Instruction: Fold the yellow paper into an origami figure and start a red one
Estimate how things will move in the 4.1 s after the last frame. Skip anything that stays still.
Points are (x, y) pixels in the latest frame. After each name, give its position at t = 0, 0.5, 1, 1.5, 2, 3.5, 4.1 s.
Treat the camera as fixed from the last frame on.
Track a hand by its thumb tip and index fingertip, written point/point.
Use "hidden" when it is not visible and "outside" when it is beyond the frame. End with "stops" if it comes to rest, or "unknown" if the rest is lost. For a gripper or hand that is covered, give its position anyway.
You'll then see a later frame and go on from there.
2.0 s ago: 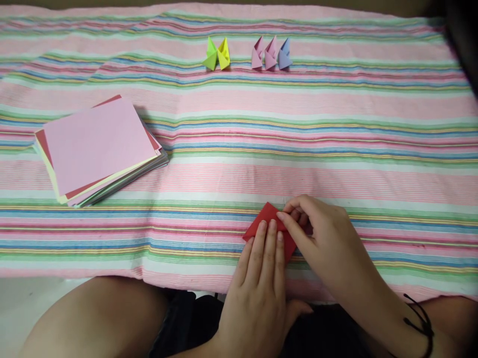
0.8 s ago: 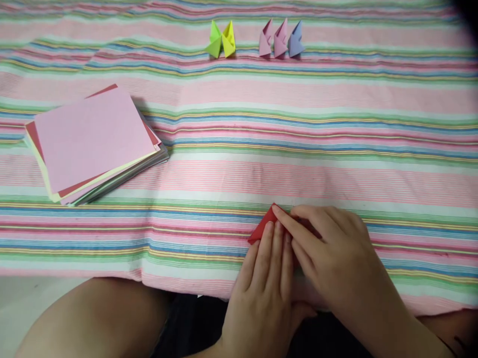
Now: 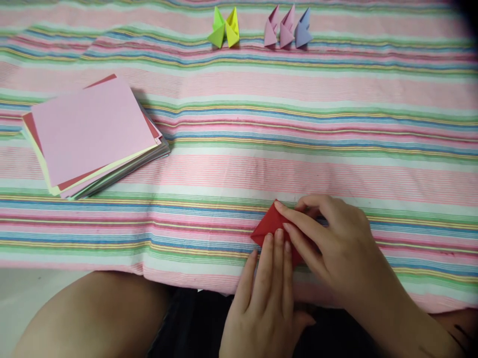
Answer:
left hand: (316, 310)/(289, 246) (313, 298)/(296, 244) (325, 300)/(290, 245) (314, 297)/(272, 243) (290, 281)/(259, 257) (301, 279)/(282, 239) (301, 277)/(285, 235)
right hand: (293, 223)/(278, 204) (299, 224)/(278, 206) (293, 222)/(277, 205) (294, 222)/(276, 205) (289, 224)/(277, 206) (320, 227)/(277, 207) (314, 228)/(277, 208)

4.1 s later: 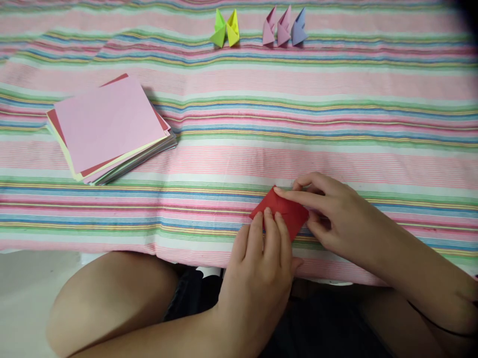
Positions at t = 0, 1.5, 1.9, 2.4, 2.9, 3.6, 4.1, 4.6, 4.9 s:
red folded origami paper: (281, 214) (281, 213) (281, 213) (281, 213) (281, 211) (279, 214) (280, 216) (290, 220) (290, 230)
left hand: (296, 251)/(282, 216) (291, 248)/(288, 219) (293, 248)/(284, 217) (291, 246)/(286, 217) (311, 255)/(298, 214) (315, 277)/(281, 222) (262, 214)/(254, 209) (274, 218)/(278, 211) (292, 229)/(281, 214)
right hand: (309, 210)/(275, 193) (288, 206)/(277, 193) (291, 207)/(276, 191) (307, 203)/(277, 194) (302, 197)/(275, 194) (288, 206)/(276, 193) (287, 206)/(286, 181) (297, 209)/(288, 207) (298, 221)/(291, 215)

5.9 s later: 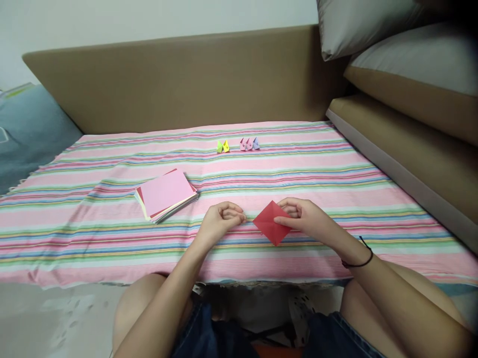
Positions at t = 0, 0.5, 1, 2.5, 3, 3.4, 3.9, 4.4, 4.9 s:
red folded origami paper: (274, 223) (263, 228) (256, 223) (258, 224) (268, 240) (265, 238) (263, 237) (266, 238) (262, 238)
left hand: (252, 217)/(245, 214) (264, 225)/(262, 227) (259, 221)/(256, 224) (258, 224)/(251, 211) (263, 233)/(262, 231) (257, 237)/(256, 231) (260, 244)/(261, 246) (254, 233)/(255, 234) (290, 275)/(275, 243)
right hand: (273, 220)/(273, 213) (273, 226)/(268, 216) (280, 214)/(278, 208) (275, 226)/(261, 223) (274, 248)/(265, 235) (274, 245)/(267, 242) (274, 239)/(275, 245) (268, 225)/(269, 235) (267, 226)/(267, 227)

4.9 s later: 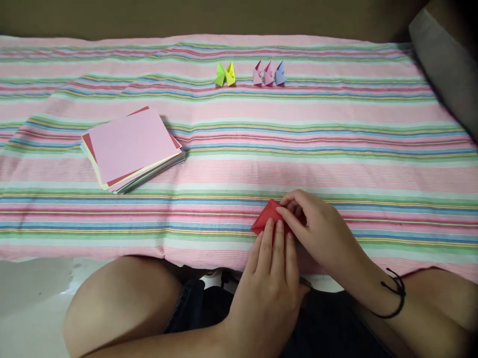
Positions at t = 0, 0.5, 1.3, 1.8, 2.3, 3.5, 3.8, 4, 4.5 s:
left hand: (308, 278)/(292, 234) (301, 263)/(288, 223) (297, 256)/(284, 218) (296, 259)/(283, 219) (295, 256)/(283, 219) (296, 259)/(282, 224) (296, 268)/(287, 237) (296, 267)/(287, 238) (295, 262)/(278, 233)
right hand: (282, 209)/(281, 210) (282, 208)/(281, 205) (282, 208)/(281, 206) (284, 208)/(280, 204) (284, 212)/(273, 205) stops

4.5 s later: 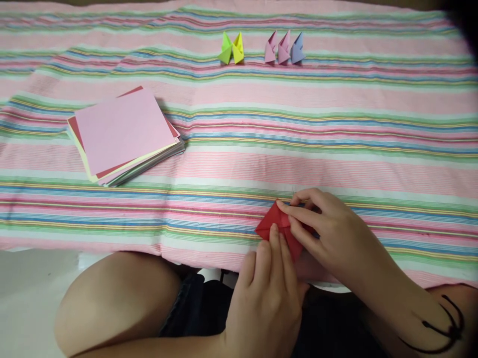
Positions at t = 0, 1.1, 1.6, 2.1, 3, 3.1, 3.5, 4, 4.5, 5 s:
left hand: (303, 270)/(284, 236) (292, 261)/(285, 231) (310, 264)/(292, 226) (319, 263)/(300, 223) (276, 248)/(259, 250) (264, 221)/(256, 225) (267, 223)/(267, 194) (251, 218)/(262, 187) (266, 221)/(264, 183) (255, 223)/(263, 183)
right hand: (292, 214)/(277, 206) (296, 215)/(279, 216) (298, 212)/(281, 215) (300, 210)/(284, 217) (290, 217)/(273, 208) (290, 217)/(272, 207) (287, 217)/(271, 205) (286, 217)/(271, 204) (284, 217)/(270, 209) (308, 216)/(275, 203)

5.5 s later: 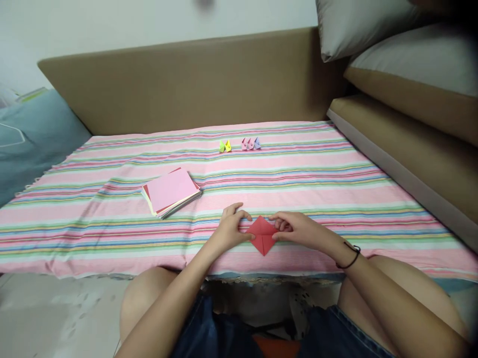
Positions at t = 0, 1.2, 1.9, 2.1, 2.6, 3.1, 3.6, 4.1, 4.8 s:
red folded origami paper: (262, 235) (267, 212) (269, 209) (268, 210) (269, 210) (267, 213) (271, 209) (268, 213) (266, 222)
left hand: (253, 239)/(253, 222) (259, 214)/(256, 202) (260, 216)/(261, 215) (258, 214)/(257, 206) (258, 216)/(256, 213) (259, 216)/(260, 208) (252, 203)/(261, 212) (254, 209)/(260, 211) (258, 222)/(262, 207)
right hand: (273, 236)/(267, 222) (278, 212)/(272, 201) (286, 211)/(277, 213) (287, 211)/(276, 211) (282, 212)/(277, 204) (278, 215)/(270, 213) (277, 211)/(276, 200) (275, 213)/(270, 203) (279, 209)/(267, 207)

